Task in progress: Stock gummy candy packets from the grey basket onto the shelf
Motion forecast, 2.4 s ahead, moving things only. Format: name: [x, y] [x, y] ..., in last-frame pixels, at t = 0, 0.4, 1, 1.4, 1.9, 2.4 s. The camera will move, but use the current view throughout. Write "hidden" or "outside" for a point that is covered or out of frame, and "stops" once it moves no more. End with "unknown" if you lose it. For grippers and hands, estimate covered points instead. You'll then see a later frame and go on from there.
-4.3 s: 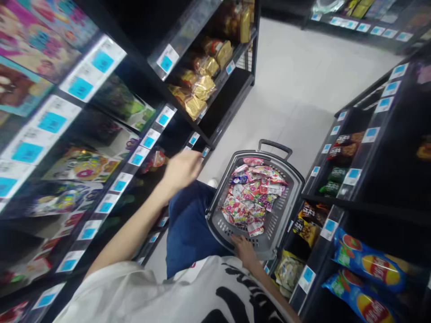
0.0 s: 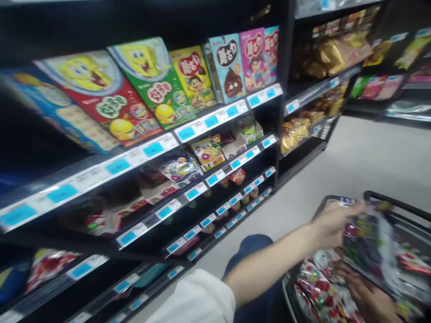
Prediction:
purple and white gummy candy packet: [369, 242] [364, 244] [356, 248] [346, 250] [346, 251] [361, 292]

